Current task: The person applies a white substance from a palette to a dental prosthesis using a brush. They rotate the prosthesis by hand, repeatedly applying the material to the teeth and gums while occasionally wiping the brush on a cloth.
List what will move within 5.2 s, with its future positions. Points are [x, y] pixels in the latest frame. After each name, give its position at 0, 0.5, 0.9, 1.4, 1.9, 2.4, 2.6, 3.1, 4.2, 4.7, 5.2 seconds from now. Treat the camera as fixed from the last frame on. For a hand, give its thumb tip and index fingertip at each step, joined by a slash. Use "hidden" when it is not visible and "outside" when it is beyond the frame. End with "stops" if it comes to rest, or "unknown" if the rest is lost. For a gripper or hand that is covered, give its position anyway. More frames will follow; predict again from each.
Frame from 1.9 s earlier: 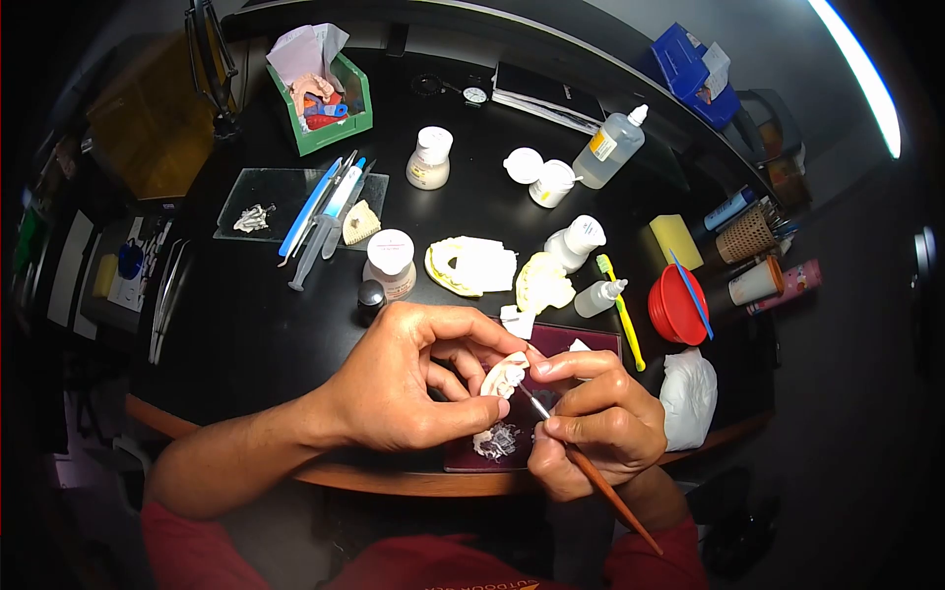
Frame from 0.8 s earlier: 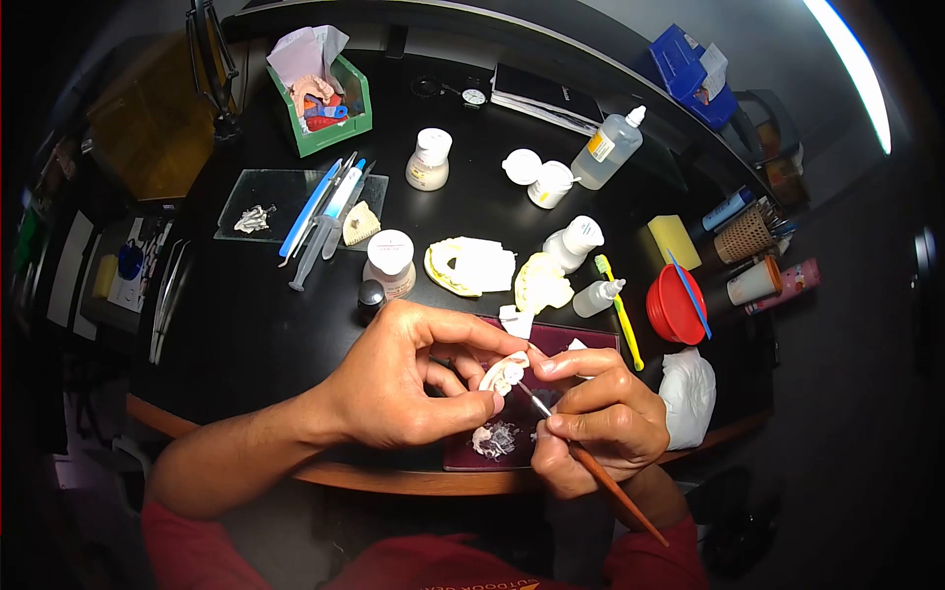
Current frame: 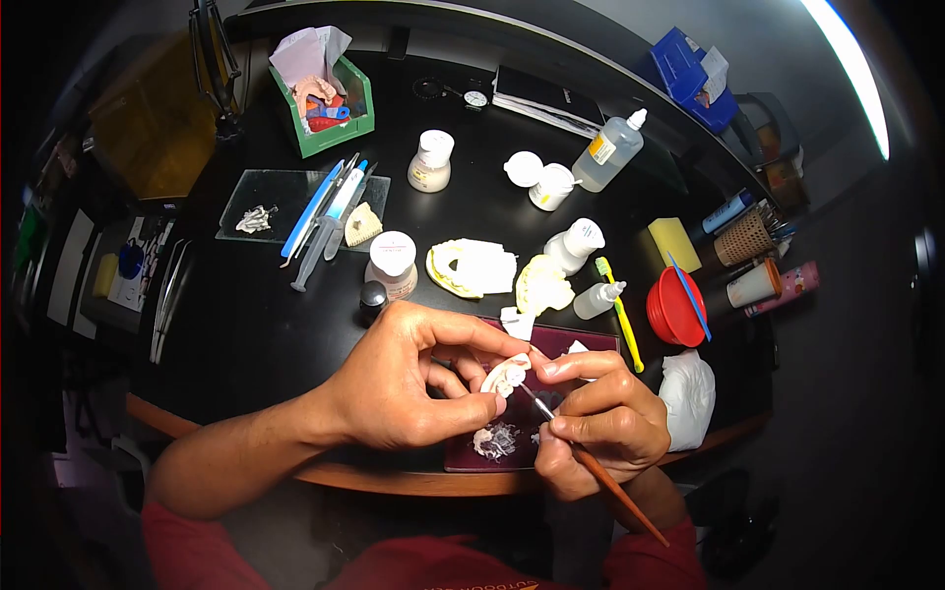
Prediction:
wooden-handled fine brush: [592, 465] [593, 466] [592, 466] [593, 465] [591, 466] [593, 464] [595, 459] [722, 321] [614, 439] [594, 459] [592, 463]
left hand: [496, 404]/[524, 356] [496, 405]/[520, 360] [493, 407]/[518, 360] [495, 407]/[521, 359] [498, 405]/[522, 357] [489, 402]/[518, 357] [486, 396]/[513, 353] [486, 395]/[510, 350] [492, 391]/[516, 335] [501, 403]/[516, 342] [502, 406]/[511, 343]
right hand: [540, 426]/[557, 426] [539, 424]/[557, 424] [538, 424]/[553, 425] [539, 424]/[557, 425] [538, 427]/[554, 425] [542, 423]/[559, 422] [558, 414]/[579, 414] [689, 312]/[693, 315] [556, 406]/[570, 388] [547, 417]/[569, 418] [540, 419]/[563, 422]

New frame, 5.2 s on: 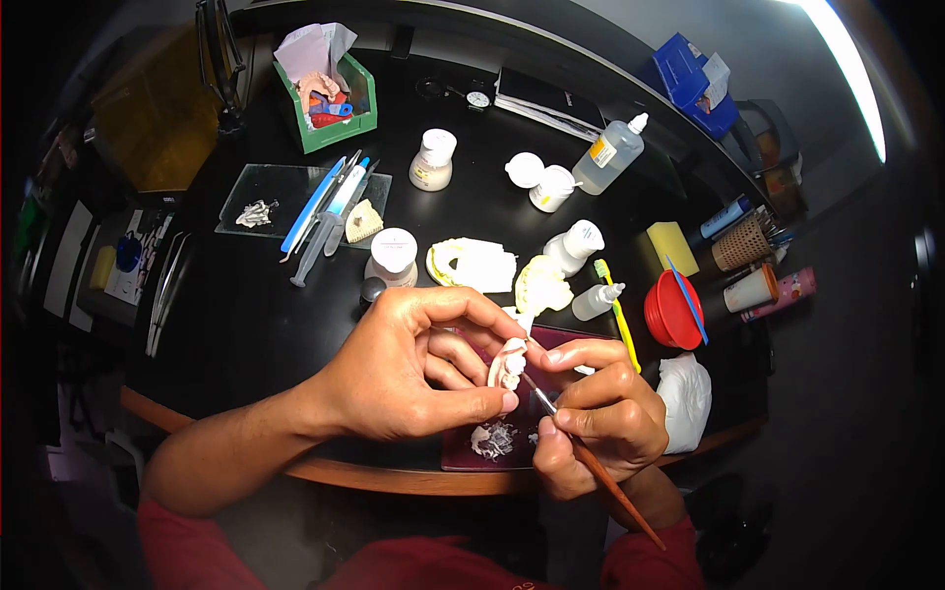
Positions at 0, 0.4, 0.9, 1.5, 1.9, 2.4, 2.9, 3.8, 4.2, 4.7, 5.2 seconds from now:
white dental prosthesis model: [508, 366] [508, 365] [511, 362] [510, 382] [507, 385] [509, 377] [505, 377] [512, 368] [502, 339] [536, 349] [532, 382]
wooden-handled fine brush: [592, 462] [594, 461] [581, 467] [616, 453] [603, 458] [614, 460] [608, 462] [629, 420] [604, 421] [630, 412] [626, 406]
left hand: [502, 404]/[512, 342] [500, 402]/[513, 342] [492, 389]/[518, 335] [498, 394]/[535, 348] [493, 392]/[534, 354] [491, 402]/[524, 353] [499, 406]/[519, 361] [496, 396]/[526, 332] [499, 374]/[507, 310] [496, 343]/[500, 332] [504, 416]/[534, 349]
right hand: [540, 417]/[563, 421] [541, 417]/[565, 420] [526, 436]/[538, 429] [555, 416]/[575, 416] [544, 420]/[559, 419] [558, 425]/[573, 424] [548, 423]/[563, 424] [582, 385]/[597, 371] [520, 398]/[550, 365] [557, 365]/[577, 353] [558, 374]/[573, 365]

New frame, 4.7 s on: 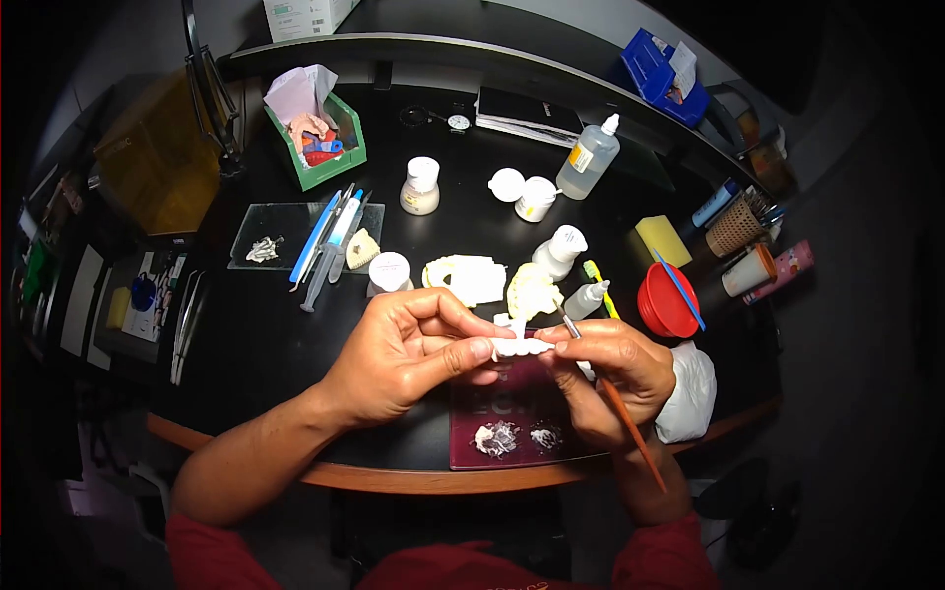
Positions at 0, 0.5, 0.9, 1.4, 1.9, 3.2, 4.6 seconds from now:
white dental prosthesis model: [520, 347] [520, 377] [510, 378] [502, 373] [500, 399] [501, 395] [501, 370]
wooden-handled fine brush: [614, 397] [610, 391] [600, 396] [614, 433] [601, 450] [610, 444] [611, 480]
left hand: [482, 344]/[487, 335] [497, 411]/[521, 348] [495, 417]/[522, 343] [489, 410]/[519, 343] [480, 432]/[519, 380] [483, 430]/[519, 372] [492, 406]/[509, 343]
right hand: [543, 360]/[556, 346] [545, 368]/[555, 357] [545, 364]/[553, 346] [562, 425]/[556, 410] [544, 439]/[534, 432] [559, 434]/[551, 427] [582, 456]/[587, 447]

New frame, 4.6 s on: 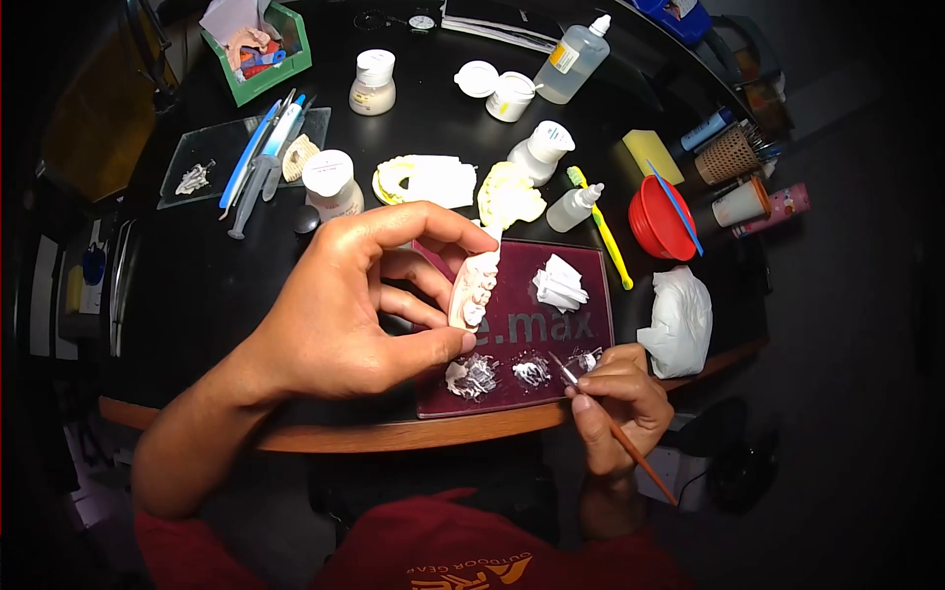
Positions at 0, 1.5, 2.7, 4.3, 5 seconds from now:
white dental prosthesis model: [474, 291] [476, 300] [477, 312] [471, 313] [469, 312]
wooden-handled fine brush: [613, 428] [600, 436] [574, 416] stops
left hand: [464, 339]/[484, 254] [463, 345]/[487, 261] [450, 351]/[496, 280] stops
right hand: [577, 398]/[584, 387] [558, 409]/[565, 400] [514, 379]/[524, 378] [496, 386]/[509, 384] [505, 379]/[508, 380]

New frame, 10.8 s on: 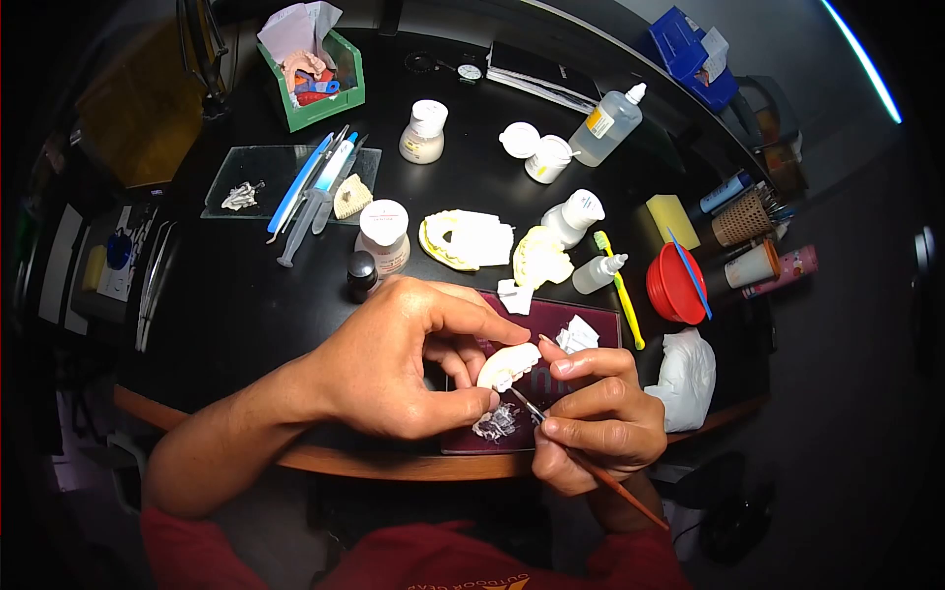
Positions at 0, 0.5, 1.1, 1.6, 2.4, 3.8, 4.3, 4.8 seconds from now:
white dental prosthesis model: [508, 366] [508, 366] [508, 366] [508, 369] [513, 348] [511, 348] [511, 356] [509, 357]
wooden-handled fine brush: [589, 462] [589, 461] [588, 460] [592, 459] [611, 482] [620, 460] [594, 464] [581, 463]
left hand: [480, 396]/[526, 344] [481, 396]/[523, 345] [482, 397]/[526, 346] [484, 398]/[530, 345] [501, 393]/[521, 314] [499, 391]/[528, 316] [496, 392]/[532, 325] [490, 391]/[531, 325]

